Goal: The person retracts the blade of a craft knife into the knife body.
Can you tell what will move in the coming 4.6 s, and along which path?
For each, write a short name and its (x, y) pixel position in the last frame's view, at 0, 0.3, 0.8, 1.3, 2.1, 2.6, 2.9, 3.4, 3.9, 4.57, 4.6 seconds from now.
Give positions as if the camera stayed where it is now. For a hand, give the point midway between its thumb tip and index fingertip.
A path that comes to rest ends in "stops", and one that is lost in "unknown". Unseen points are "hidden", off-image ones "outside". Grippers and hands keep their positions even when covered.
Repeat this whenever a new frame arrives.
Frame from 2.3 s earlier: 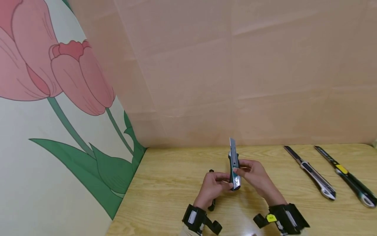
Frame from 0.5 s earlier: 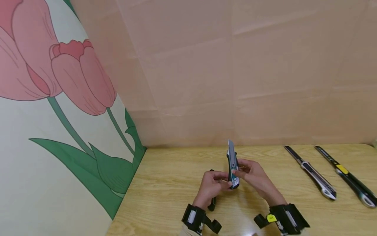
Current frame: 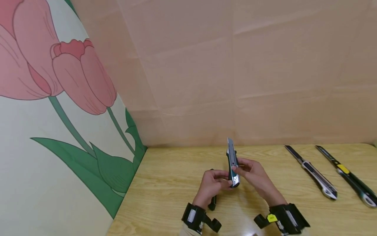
silver and teal craft knife: (233, 167) (233, 167) (233, 167) (233, 166) (233, 166) (232, 166) (231, 166) (232, 167) (234, 170) (235, 176) (235, 176)
left hand: (241, 179) (241, 179) (241, 179) (241, 179) (241, 179) (240, 180) (240, 179) (240, 180) (241, 184) (243, 189) (243, 189)
right hand: (242, 163) (242, 165) (241, 166) (242, 166) (241, 167) (240, 168) (239, 168) (241, 168) (242, 170) (245, 172) (245, 172)

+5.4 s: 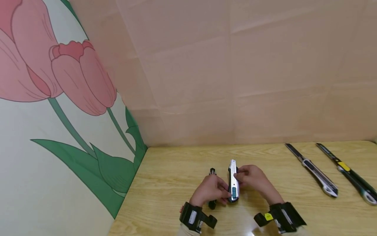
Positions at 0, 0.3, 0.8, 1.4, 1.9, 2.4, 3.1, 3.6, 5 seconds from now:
white and black craft knife: (318, 174) (318, 174) (318, 174) (318, 174) (318, 174) (318, 174) (318, 174) (318, 174) (310, 166)
right hand: (244, 175) (244, 176) (243, 178) (243, 179) (242, 180) (242, 180) (251, 175) (267, 170) (324, 170)

